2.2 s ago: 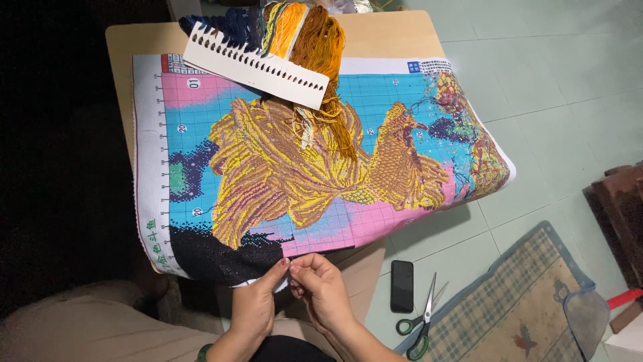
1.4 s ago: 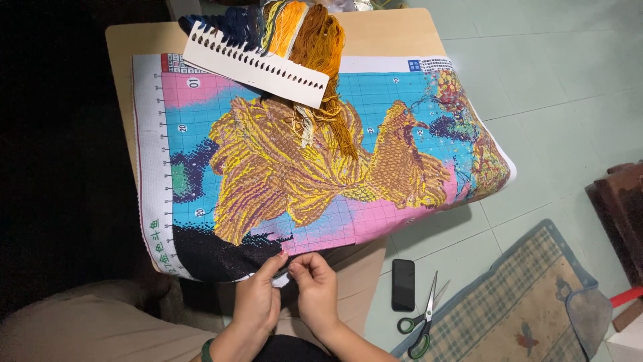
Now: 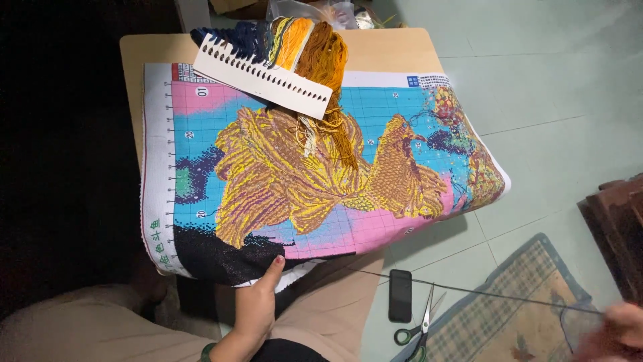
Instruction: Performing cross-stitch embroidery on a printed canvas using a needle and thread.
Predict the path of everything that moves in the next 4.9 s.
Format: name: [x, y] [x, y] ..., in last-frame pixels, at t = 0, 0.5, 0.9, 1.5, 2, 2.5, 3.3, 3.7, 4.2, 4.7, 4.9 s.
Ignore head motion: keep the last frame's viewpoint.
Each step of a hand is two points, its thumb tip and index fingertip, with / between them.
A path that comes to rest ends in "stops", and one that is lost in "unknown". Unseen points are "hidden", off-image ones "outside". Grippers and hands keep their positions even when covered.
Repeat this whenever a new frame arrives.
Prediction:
needle with black thread: [605, 316] [364, 268] [283, 282] [291, 277] [290, 272] stops
left hand: [279, 262]/[271, 246] [281, 265]/[284, 260] [280, 267]/[283, 269] [283, 268]/[287, 263] [283, 269]/[286, 266] [284, 270]/[284, 262] stops
right hand: [596, 331]/[566, 324] [383, 277]/[395, 251] [287, 289]/[283, 278] [303, 283]/[297, 279] [297, 281]/[293, 274] stops

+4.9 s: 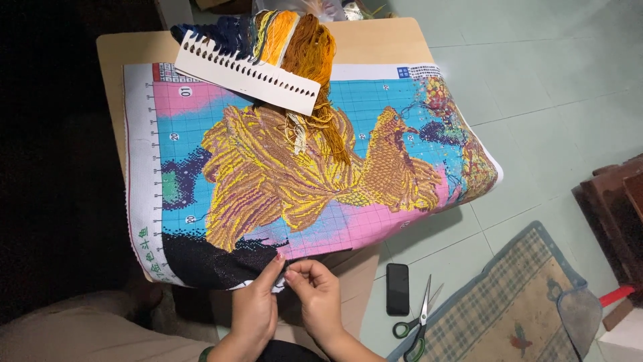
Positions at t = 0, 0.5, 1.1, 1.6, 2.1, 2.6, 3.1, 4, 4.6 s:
needle with black thread: [283, 270] [286, 268] [285, 266] [287, 267] [285, 267] [291, 258] [317, 237] [303, 277] [288, 267]
left hand: [276, 264]/[284, 261] [279, 265]/[282, 258] [278, 263]/[278, 255] [279, 264]/[279, 255] [277, 263]/[280, 258] [279, 263]/[277, 247] [271, 260]/[269, 247] [273, 259]/[280, 257] [278, 262]/[277, 251]
right hand: [290, 277]/[288, 272] [292, 275]/[291, 273] [291, 277]/[290, 272] [292, 274]/[291, 272] [292, 273]/[290, 272] [300, 263]/[309, 249] [347, 250]/[345, 251] [313, 281]/[308, 278] [294, 275]/[291, 269]

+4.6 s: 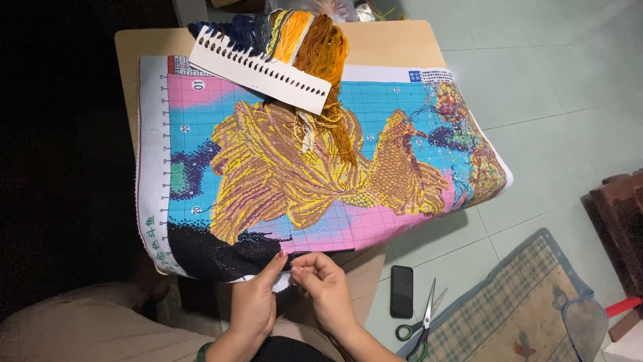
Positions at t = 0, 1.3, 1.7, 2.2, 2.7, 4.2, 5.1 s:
needle with black thread: [290, 265] [292, 264] [288, 267] [288, 267] [289, 265] [622, 326] [280, 283]
left hand: [280, 259]/[280, 249] [282, 261]/[286, 255] [280, 259]/[284, 257] [281, 261]/[281, 254] [282, 262]/[284, 257] [273, 252]/[277, 240] [284, 263]/[289, 259]
right hand: [296, 273]/[294, 267] [297, 270]/[295, 268] [294, 273]/[293, 271] [293, 273]/[293, 270] [294, 272]/[293, 271] [617, 292]/[598, 289] [286, 290]/[286, 278]

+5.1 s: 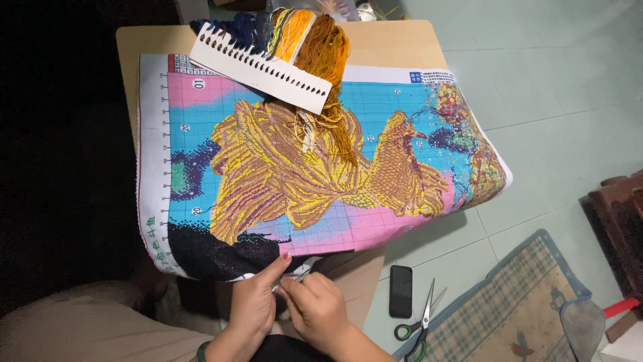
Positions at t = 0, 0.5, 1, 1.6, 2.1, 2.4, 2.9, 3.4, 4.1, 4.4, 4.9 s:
needle with black thread: [278, 285] [296, 278] [293, 278] [290, 269] [291, 267] [293, 266] [290, 269] [292, 265] [292, 257] [402, 272] [540, 289]
left hand: [283, 264]/[288, 260] [283, 264]/[287, 259] [284, 264]/[287, 260] [283, 264]/[286, 261] [283, 265]/[287, 264] [284, 266]/[289, 265] [281, 259]/[286, 257] [285, 260]/[286, 251] [282, 262]/[278, 247] [276, 258]/[277, 242] [273, 254]/[278, 245]
right hand: [285, 291]/[284, 279] [305, 282]/[301, 277] [301, 282]/[295, 281] [296, 274]/[293, 272] [297, 274]/[294, 272] [298, 274]/[297, 271] [297, 272]/[294, 271] [297, 271]/[296, 270] [299, 258]/[298, 253] [455, 263]/[452, 261] [590, 291]/[591, 294]

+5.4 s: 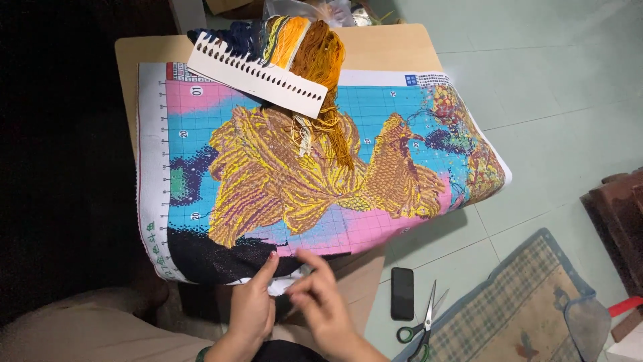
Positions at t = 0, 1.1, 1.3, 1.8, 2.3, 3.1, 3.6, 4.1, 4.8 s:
needle with black thread: [287, 292] [289, 278] [290, 272] [289, 270] [290, 269] [286, 271] [290, 265] [291, 261] [559, 303]
left hand: [272, 260]/[278, 256] [281, 266]/[284, 262] [280, 265]/[285, 262] [281, 267]/[284, 261] [283, 267]/[284, 262] [278, 263]/[281, 259] [283, 263]/[287, 261] [281, 265]/[281, 255] [269, 256]/[276, 252]
right hand: [295, 300]/[293, 297] [299, 285]/[295, 276] [296, 280]/[294, 271] [296, 280]/[293, 271] [298, 277]/[295, 270] [291, 277]/[291, 273] [297, 269]/[308, 269] [301, 260]/[298, 258] [608, 322]/[593, 303]

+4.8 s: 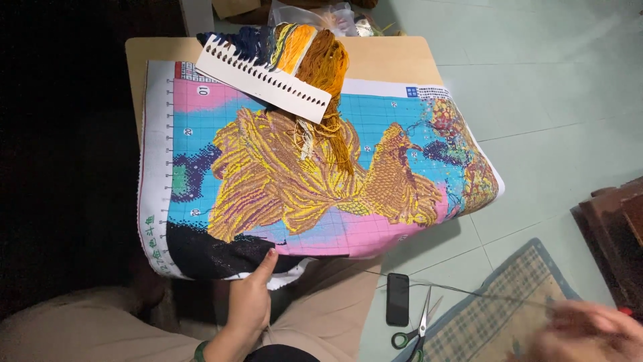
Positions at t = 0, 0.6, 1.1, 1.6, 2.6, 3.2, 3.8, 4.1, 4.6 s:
needle with black thread: [553, 308] [285, 277] [289, 268] [289, 267] [288, 268] [287, 269] [287, 275] [288, 277] [286, 263]
right hand: [600, 325]/[585, 308] [294, 279]/[290, 272] [295, 273]/[293, 272] [295, 271]/[293, 271] [293, 273]/[292, 273] [293, 272]/[292, 273] [292, 280]/[293, 272] [294, 286]/[301, 266] [286, 274]/[293, 245]

